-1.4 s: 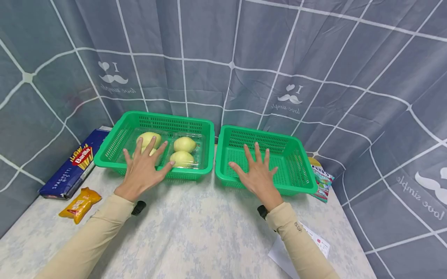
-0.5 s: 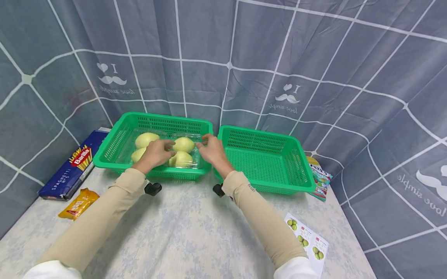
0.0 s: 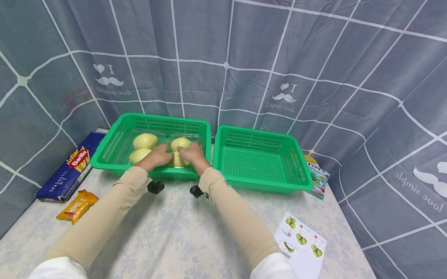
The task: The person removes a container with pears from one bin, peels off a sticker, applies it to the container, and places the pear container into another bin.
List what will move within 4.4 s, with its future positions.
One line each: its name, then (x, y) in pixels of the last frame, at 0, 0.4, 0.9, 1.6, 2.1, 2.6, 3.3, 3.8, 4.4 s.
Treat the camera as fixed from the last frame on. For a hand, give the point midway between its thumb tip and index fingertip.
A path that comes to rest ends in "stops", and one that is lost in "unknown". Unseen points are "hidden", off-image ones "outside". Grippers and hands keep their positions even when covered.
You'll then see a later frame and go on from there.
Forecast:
clear plastic container of two pears: (181, 152) (180, 152) (177, 152) (176, 150) (179, 141) (182, 141) (189, 154) (193, 172) (196, 205)
left hand: (169, 146) (163, 143) (158, 146) (157, 143) (158, 135) (160, 131) (165, 141) (169, 161) (170, 192)
right hand: (187, 143) (188, 142) (192, 145) (192, 142) (201, 134) (206, 132) (212, 143) (218, 160) (221, 194)

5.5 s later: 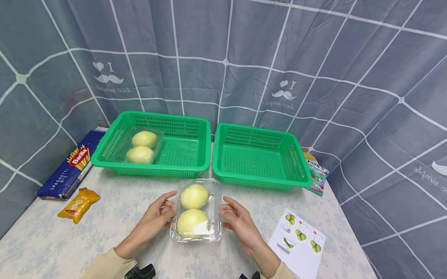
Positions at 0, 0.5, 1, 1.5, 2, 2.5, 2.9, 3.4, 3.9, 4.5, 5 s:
white pear label sticker: (286, 245) (286, 245) (286, 245) (286, 245) (285, 248) (284, 251) (287, 247) (269, 233) (223, 229) (213, 221) (204, 198)
left hand: (173, 202) (178, 201) (177, 200) (177, 199) (177, 200) (177, 200) (177, 200) (188, 198) (217, 221) (208, 217) (197, 194)
right hand: (220, 203) (222, 204) (238, 211) (272, 240) (278, 247) (278, 243) (282, 248) (268, 229) (221, 221) (216, 208) (212, 195)

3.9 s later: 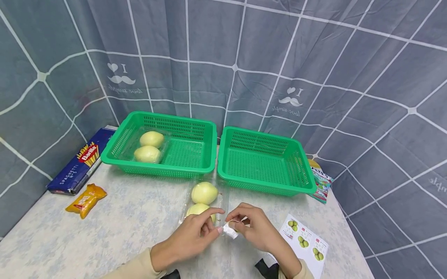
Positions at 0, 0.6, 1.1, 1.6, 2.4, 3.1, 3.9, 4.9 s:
clear plastic container of two pears: (205, 204) (205, 204) (205, 204) (205, 204) (205, 204) (205, 204) (205, 208) (208, 217)
white pear label sticker: (231, 229) (221, 221) (212, 199) (210, 198) (208, 199) (209, 200) (209, 200) (212, 209)
left hand: (221, 222) (213, 218) (203, 195) (202, 191) (201, 194) (196, 194) (184, 193) (187, 199)
right hand: (226, 223) (221, 209) (217, 196) (214, 196) (213, 196) (220, 196) (226, 197) (232, 204)

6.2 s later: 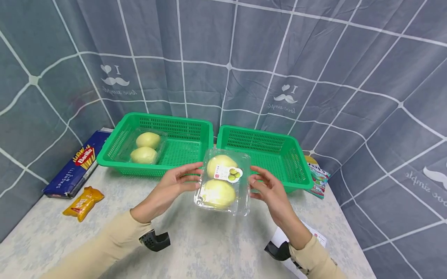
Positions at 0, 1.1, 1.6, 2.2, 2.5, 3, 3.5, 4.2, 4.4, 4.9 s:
clear plastic container of two pears: (223, 183) (245, 151) (243, 158) (244, 159) (243, 160) (242, 160) stops
white pear label sticker: (228, 174) (248, 142) (246, 150) (245, 153) (244, 154) stops
left hand: (199, 175) (227, 144) (232, 151) (235, 152) (236, 156) (235, 152) (236, 151) (192, 135) (172, 129) (142, 129)
right hand: (247, 173) (261, 143) (258, 151) (255, 155) (251, 156) (248, 155) (246, 155) (227, 153) (213, 154) (189, 150)

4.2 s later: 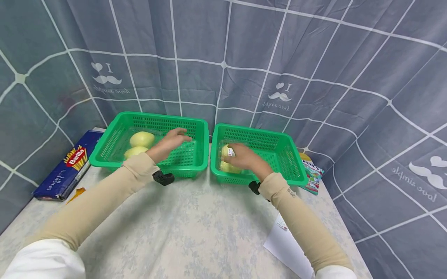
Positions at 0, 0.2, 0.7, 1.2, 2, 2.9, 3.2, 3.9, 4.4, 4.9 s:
clear plastic container of two pears: (139, 146) (139, 146) (141, 148) (141, 148) (169, 151) (172, 152) (172, 152) (170, 147) (174, 140) (184, 142)
left hand: (187, 134) (166, 128) (136, 128) (128, 133) (154, 140) (151, 138) (153, 138) (149, 135) (151, 127) (157, 129)
right hand: (222, 151) (208, 153) (185, 149) (172, 140) (179, 141) (180, 143) (183, 141) (187, 135) (193, 130) (204, 130)

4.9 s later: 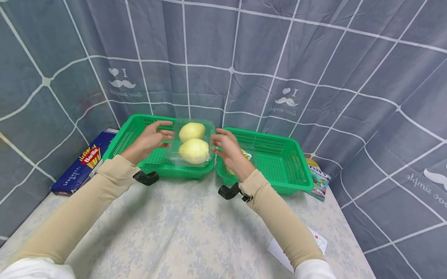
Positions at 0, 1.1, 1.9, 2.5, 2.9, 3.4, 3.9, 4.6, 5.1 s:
clear plastic container of two pears: (192, 143) (203, 180) (205, 210) (209, 212) stops
white pear label sticker: (290, 223) (290, 223) (290, 223) (290, 223) (290, 223) (289, 224) (287, 226) (274, 221) (240, 215)
left hand: (167, 130) (181, 166) (188, 193) (190, 197) (190, 198) (189, 198) (188, 198) (188, 200) (196, 197)
right hand: (211, 132) (230, 167) (229, 197) (236, 199) (271, 197) (286, 213) (284, 221) (273, 213) (240, 207)

